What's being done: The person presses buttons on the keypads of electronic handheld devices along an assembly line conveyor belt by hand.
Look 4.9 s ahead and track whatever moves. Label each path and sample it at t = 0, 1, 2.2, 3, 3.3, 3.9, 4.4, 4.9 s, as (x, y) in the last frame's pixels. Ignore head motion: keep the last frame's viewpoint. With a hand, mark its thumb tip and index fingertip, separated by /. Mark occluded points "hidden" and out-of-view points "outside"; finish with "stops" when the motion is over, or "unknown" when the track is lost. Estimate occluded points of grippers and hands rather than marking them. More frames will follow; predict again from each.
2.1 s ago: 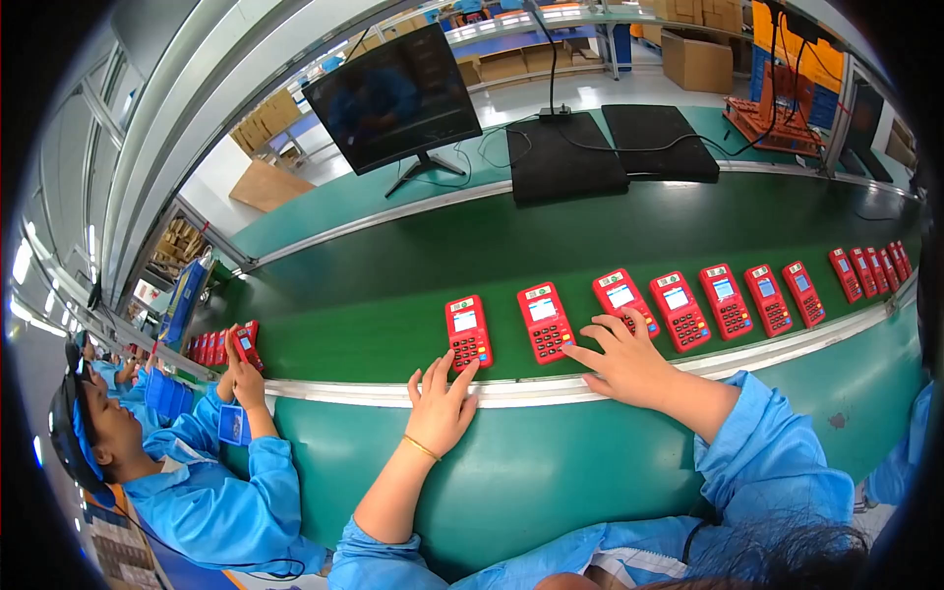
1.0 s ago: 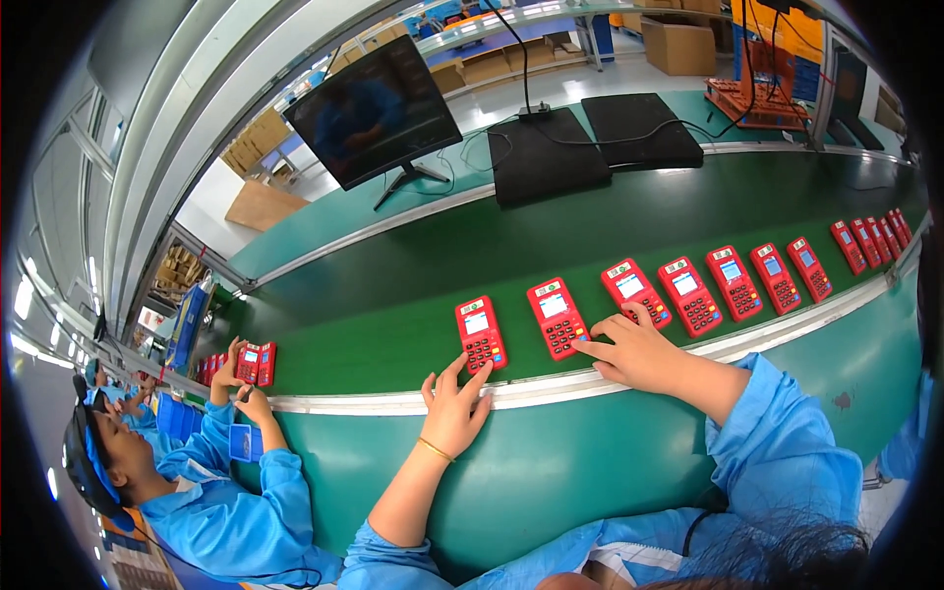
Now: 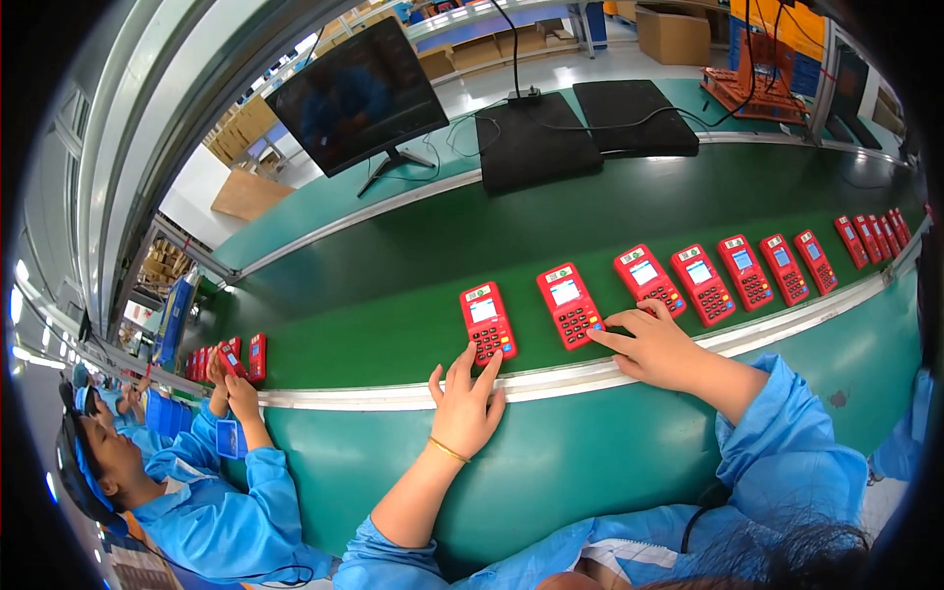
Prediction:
left hand: (497, 394)/(499, 354) (504, 376)/(500, 335) (500, 367)/(505, 331) (496, 361)/(508, 326) (497, 363)/(502, 327) (486, 368)/(496, 336) (488, 354)/(494, 319) (491, 367)/(502, 336)
right hand: (619, 361)/(596, 337) (611, 343)/(593, 317) (611, 334)/(598, 311) (616, 333)/(600, 307) (613, 345)/(594, 309) (608, 340)/(588, 318) (600, 336)/(585, 301) (609, 347)/(593, 314)

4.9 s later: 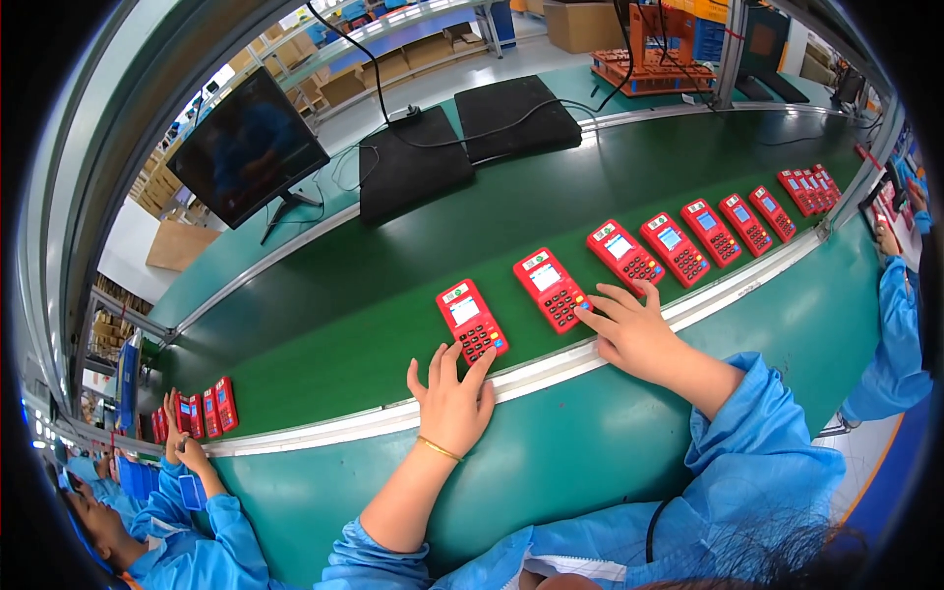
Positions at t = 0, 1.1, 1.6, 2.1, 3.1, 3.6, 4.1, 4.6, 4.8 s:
left hand: (486, 386)/(492, 351) (536, 442)/(531, 426) (532, 444)/(518, 438) (519, 438)/(507, 434) (510, 467)/(499, 468) (510, 469)/(499, 470) (507, 471)/(495, 472) (499, 462)/(488, 462) (496, 462)/(486, 462)
right hand: (603, 341)/(582, 312) (543, 413)/(541, 381) (542, 425)/(536, 404) (532, 418)/(532, 408) (515, 448)/(527, 423) (515, 457)/(528, 432) unknown

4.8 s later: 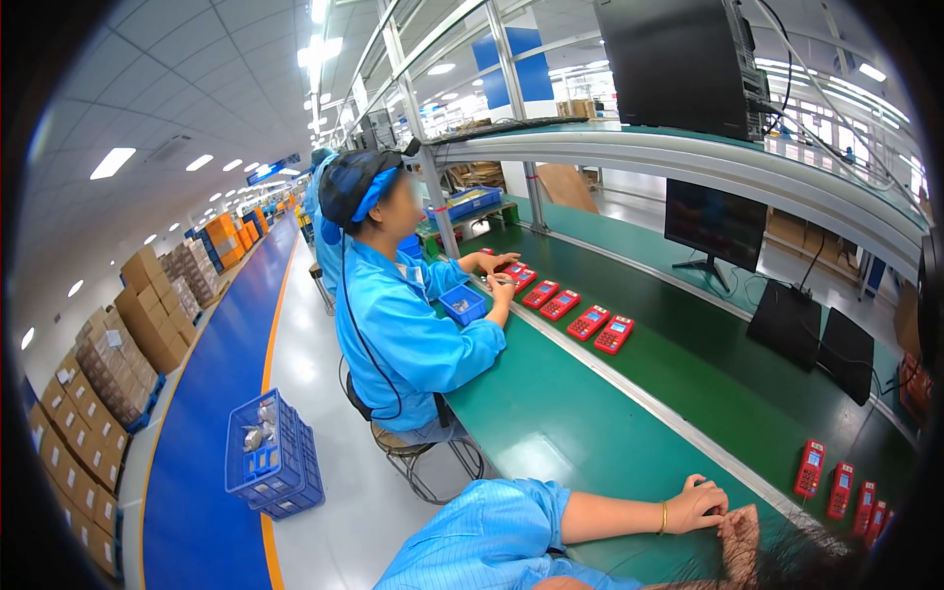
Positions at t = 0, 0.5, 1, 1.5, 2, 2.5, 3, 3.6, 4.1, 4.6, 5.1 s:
left hand: (719, 521)/(715, 515) (711, 524)/(711, 514) (710, 514)/(708, 507) (705, 521)/(724, 499) (703, 511)/(721, 492) (702, 507)/(717, 490) (699, 507)/(716, 487) (694, 506)/(715, 486) (691, 513)/(721, 478) (691, 506)/(715, 477) (688, 507)/(712, 483)
right hand: (723, 519)/(735, 518) (716, 519)/(728, 518) (713, 512)/(725, 512) (727, 503)/(730, 502) (726, 496)/(728, 495) (723, 494)/(726, 493) (722, 492)/(726, 490) (722, 487)/(727, 487) (725, 481)/(728, 484) stops

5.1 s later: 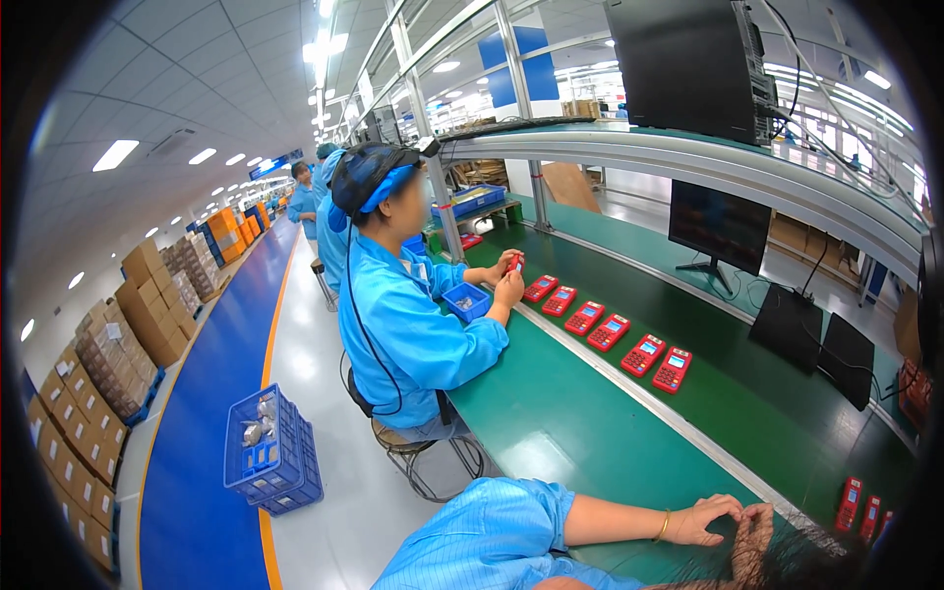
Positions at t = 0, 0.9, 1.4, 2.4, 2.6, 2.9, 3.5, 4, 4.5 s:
left hand: (713, 544)/(738, 519) (707, 544)/(742, 506) (700, 548)/(742, 503) (697, 543)/(737, 497) (695, 544)/(738, 498) (693, 542)/(735, 496) (690, 540)/(730, 492) (685, 537)/(722, 491) (676, 538)/(718, 495)
right hand: (746, 513)/(750, 514) (746, 508)/(749, 509) (745, 507)/(749, 507) (742, 502)/(749, 498) (740, 503)/(748, 497) (737, 501)/(745, 495) (734, 501)/(740, 493) (723, 503)/(730, 495) (714, 510)/(721, 498)

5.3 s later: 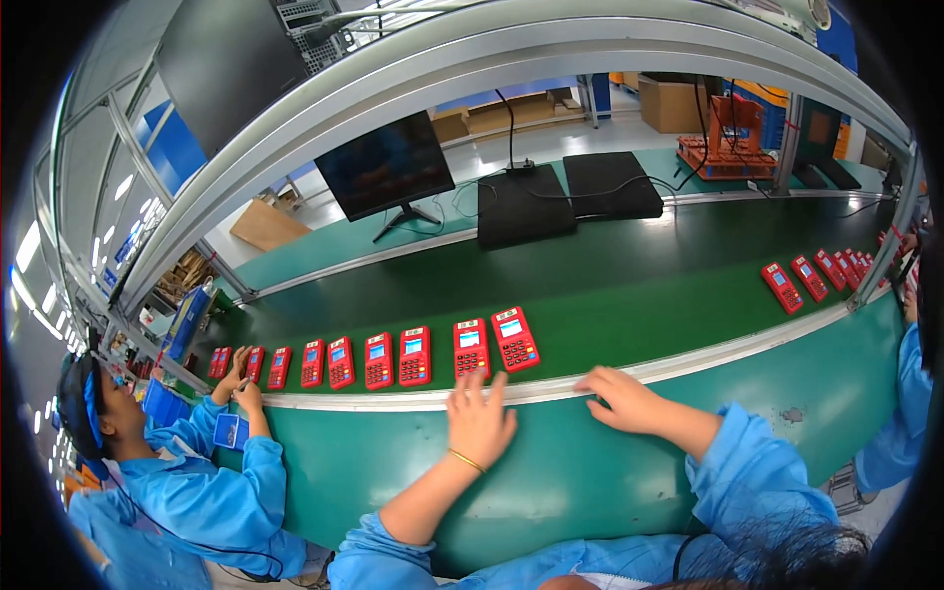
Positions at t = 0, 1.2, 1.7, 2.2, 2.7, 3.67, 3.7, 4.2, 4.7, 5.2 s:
left hand: (510, 412)/(501, 374) (433, 401)/(415, 368) (428, 398)/(422, 368) (402, 401)/(386, 371) (401, 401)/(389, 371) (362, 381)/(331, 349) (360, 381)/(330, 348) (363, 379)/(320, 350) (330, 385)/(322, 370) (330, 390)/(323, 370)
right hand: (592, 403)/(579, 386) (542, 377)/(522, 348) (532, 382)/(509, 365) (526, 385)/(510, 366) (529, 385)/(515, 362) (519, 377)/(514, 356) (517, 375)/(512, 355) (514, 374)/(506, 357) (516, 377)/(507, 358) (522, 381)/(511, 357)

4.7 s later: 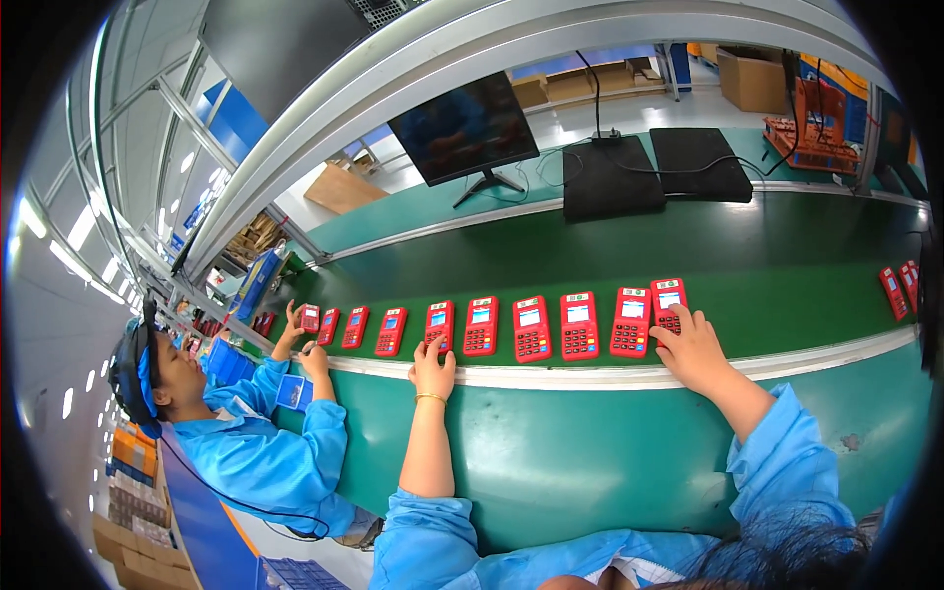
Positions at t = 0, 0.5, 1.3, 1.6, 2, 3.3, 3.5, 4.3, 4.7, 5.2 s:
red handheld keypad terminal: (671, 311) (673, 307) (678, 308) (680, 309) (684, 308) (674, 310) (685, 314) (687, 311) stops
left hand: (451, 353)/(441, 336) (450, 358)/(442, 337) (410, 353)/(399, 338) (381, 344)/(369, 334) (373, 347)/(364, 335) (330, 342)/(322, 324) (375, 334)/(368, 313) (655, 351)/(636, 293) (649, 368)/(647, 325) (644, 357)/(656, 325)
right hand: (663, 352)/(656, 333) (668, 356)/(660, 332) (676, 356)/(667, 329) (679, 360)/(669, 332) (684, 354)/(675, 329) (666, 354)/(660, 330) (678, 366)/(672, 340) (678, 355)/(677, 325) (707, 353)/(708, 320) (713, 347)/(710, 324)

